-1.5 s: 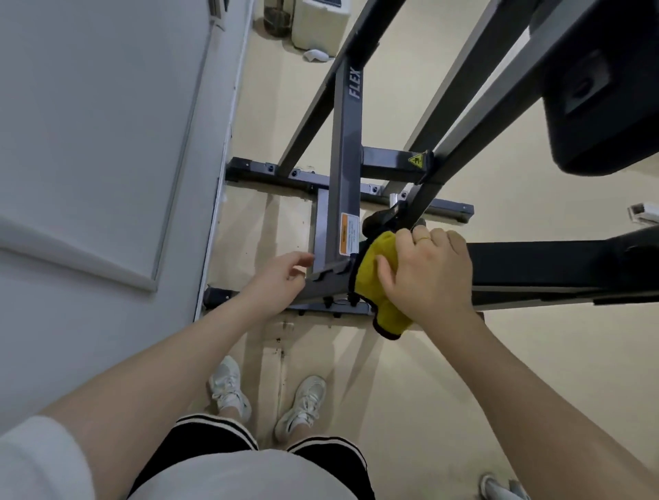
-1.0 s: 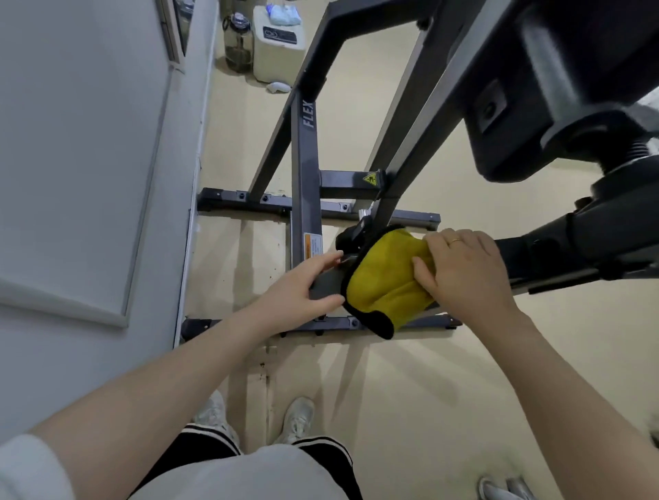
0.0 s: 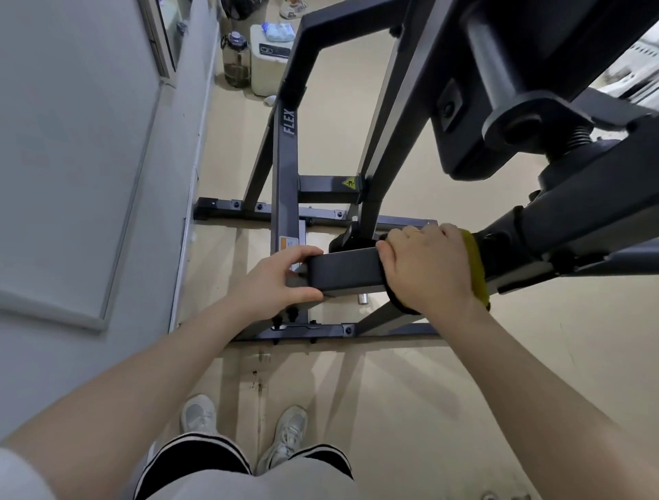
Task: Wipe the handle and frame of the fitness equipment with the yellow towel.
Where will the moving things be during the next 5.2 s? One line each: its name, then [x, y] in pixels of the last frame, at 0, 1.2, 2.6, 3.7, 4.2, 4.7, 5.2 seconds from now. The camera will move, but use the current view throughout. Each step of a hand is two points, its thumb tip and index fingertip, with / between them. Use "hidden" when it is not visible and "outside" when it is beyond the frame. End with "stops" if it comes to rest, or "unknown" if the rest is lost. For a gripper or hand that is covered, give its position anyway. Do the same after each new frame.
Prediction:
yellow towel with black trim: [470, 268] [309, 290] [298, 291] [270, 307] [234, 332] [227, 353] [225, 351]
left hand: [322, 290]/[324, 249] [242, 332]/[239, 302] [258, 336]/[244, 311] [257, 327]/[255, 310] [217, 332]/[235, 327] [216, 339]/[230, 330] [217, 336]/[186, 318]
right hand: [385, 233]/[398, 248] [267, 313]/[259, 278] [277, 328]/[287, 322] [249, 320]/[246, 320] [236, 341]/[240, 335] [224, 360]/[233, 331] [221, 353]/[223, 356]

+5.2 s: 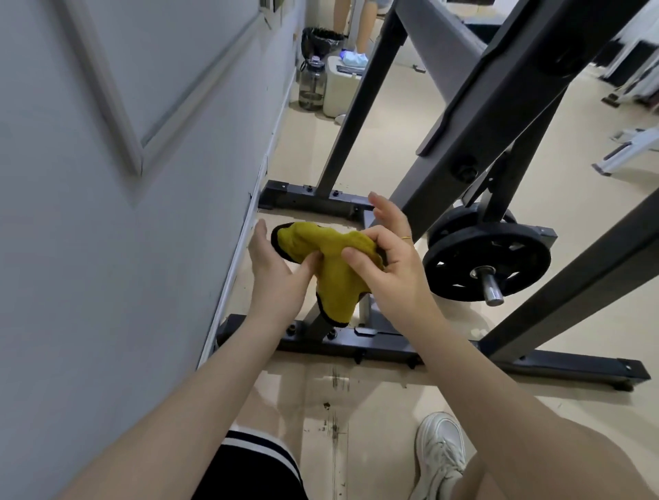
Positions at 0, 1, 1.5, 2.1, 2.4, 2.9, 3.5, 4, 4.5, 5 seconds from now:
yellow towel with black trim: [334, 263] [498, 148] [606, 25] [490, 169] [460, 176] [399, 238] [361, 291] [341, 318] [325, 332] [336, 321]
left hand: [316, 246]/[267, 209] [453, 153]/[459, 86] [548, 47]/outside [560, 35]/outside [428, 200]/[380, 186] [378, 244]/[383, 218] [340, 293]/[336, 266] [319, 334]/[329, 293] [311, 330]/[312, 291] [308, 350]/[313, 308]
right hand: [336, 247]/[344, 247] [494, 137]/[510, 103] [598, 55]/outside [468, 188]/[503, 133] [434, 198]/[477, 151] [384, 257]/[407, 213] [351, 298]/[368, 264] [337, 320]/[353, 290] [320, 331]/[330, 305] [329, 324]/[350, 296]

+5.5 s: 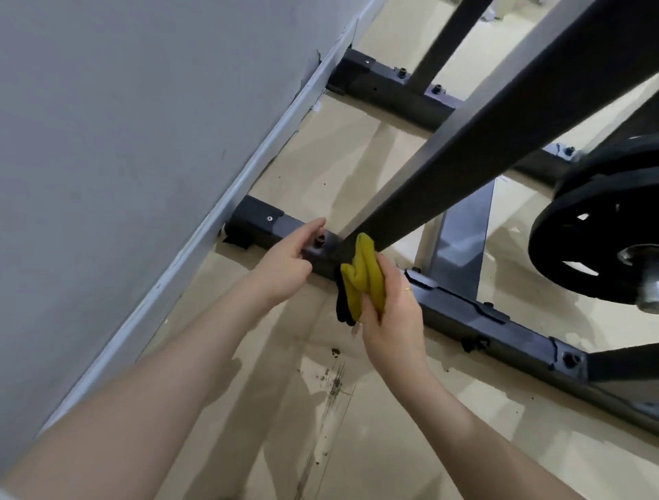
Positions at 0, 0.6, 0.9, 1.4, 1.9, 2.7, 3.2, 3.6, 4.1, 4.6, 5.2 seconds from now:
yellow towel with black trim: [360, 278] [330, 217] [356, 199] [445, 110] outside hidden hidden hidden outside [355, 199] [298, 224]
left hand: [298, 267]/[323, 219] [267, 287]/[290, 255] [283, 269]/[304, 239] [308, 174]/[341, 140] [523, 32]/outside outside unknown
right hand: [360, 287]/[370, 247] [341, 220]/[347, 208] [353, 241]/[349, 212] [413, 179]/[433, 134] outside unknown

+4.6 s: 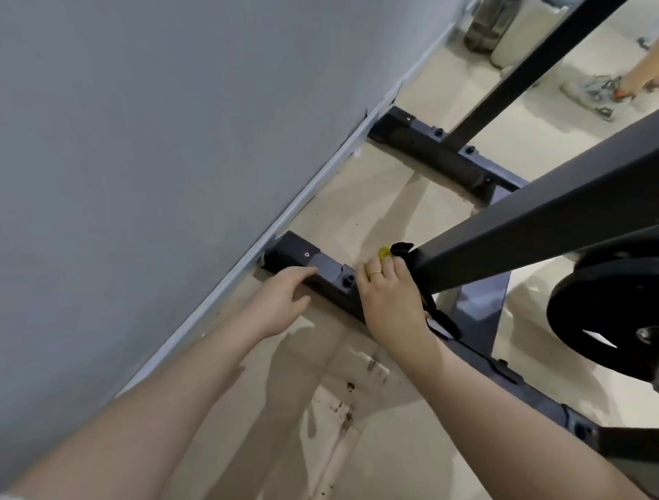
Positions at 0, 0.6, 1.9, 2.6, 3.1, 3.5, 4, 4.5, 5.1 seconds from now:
yellow towel with black trim: [389, 254] [335, 267] [313, 272] [358, 233] [304, 270] [302, 268] [302, 271] [304, 268] [322, 321]
left hand: [309, 293]/[315, 263] [277, 263]/[298, 236] [304, 280]/[321, 270] [289, 245]/[304, 223] [283, 249]/[305, 233] [283, 251]/[305, 232] [282, 250]/[304, 232] [284, 250]/[304, 231] [297, 272]/[315, 239]
right hand: [372, 291]/[374, 268] [344, 281]/[335, 256] [335, 263]/[318, 252] [332, 228]/[337, 220] [309, 266]/[325, 241] [316, 268]/[325, 253] [310, 269]/[318, 246] [303, 267]/[323, 249] [317, 309]/[314, 305]

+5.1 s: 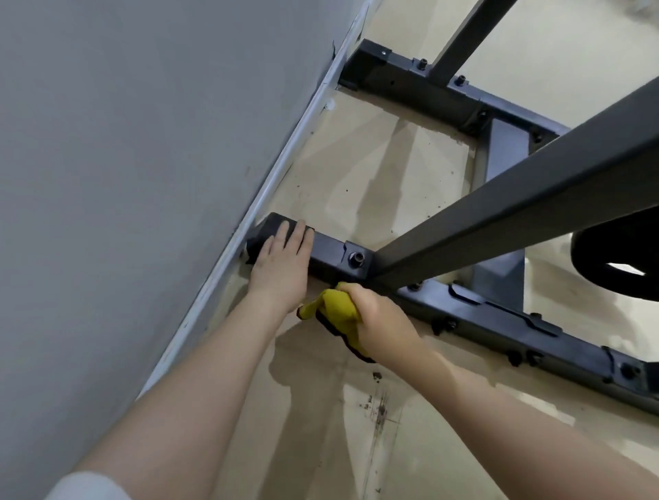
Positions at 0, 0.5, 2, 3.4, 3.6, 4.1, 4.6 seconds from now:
yellow towel with black trim: [338, 318] [449, 287] [433, 297] [424, 288] [432, 297] [471, 307] [505, 323]
left hand: [292, 262]/[307, 218] [336, 299]/[358, 257] [400, 333]/[415, 288] [399, 332]/[413, 285] [397, 333]/[407, 284] [402, 334]/[409, 281] [437, 337]/[448, 291]
right hand: [330, 305]/[323, 299] [429, 292]/[438, 256] [428, 333]/[424, 288] [419, 309]/[435, 270] [448, 311]/[444, 278] [480, 319]/[481, 290] [507, 341]/[514, 309]

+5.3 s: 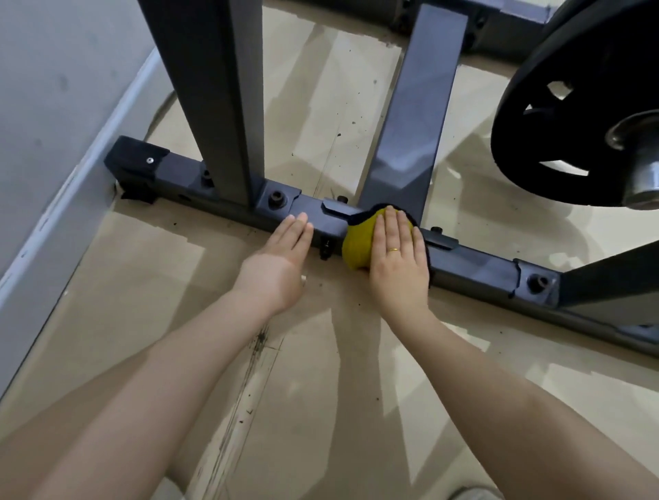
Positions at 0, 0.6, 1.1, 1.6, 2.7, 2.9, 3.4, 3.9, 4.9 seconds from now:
yellow towel with black trim: [369, 239] [384, 235] [435, 245] [480, 258] [443, 263] [486, 274] [441, 257] [494, 259] [476, 254]
left hand: [295, 260]/[308, 209] [334, 268]/[352, 220] [354, 263]/[366, 216] [377, 253]/[397, 228] [377, 252]/[403, 217] [388, 244]/[409, 212] [370, 243]/[412, 212] [403, 275]/[439, 227] [401, 265]/[443, 228]
right hand: [381, 255]/[388, 222] [364, 247]/[398, 204] [439, 235]/[453, 224] [498, 269]/[503, 251] [443, 287]/[444, 245] [493, 299]/[494, 259] [449, 280]/[460, 239] [503, 287]/[502, 249] [455, 252]/[452, 228]

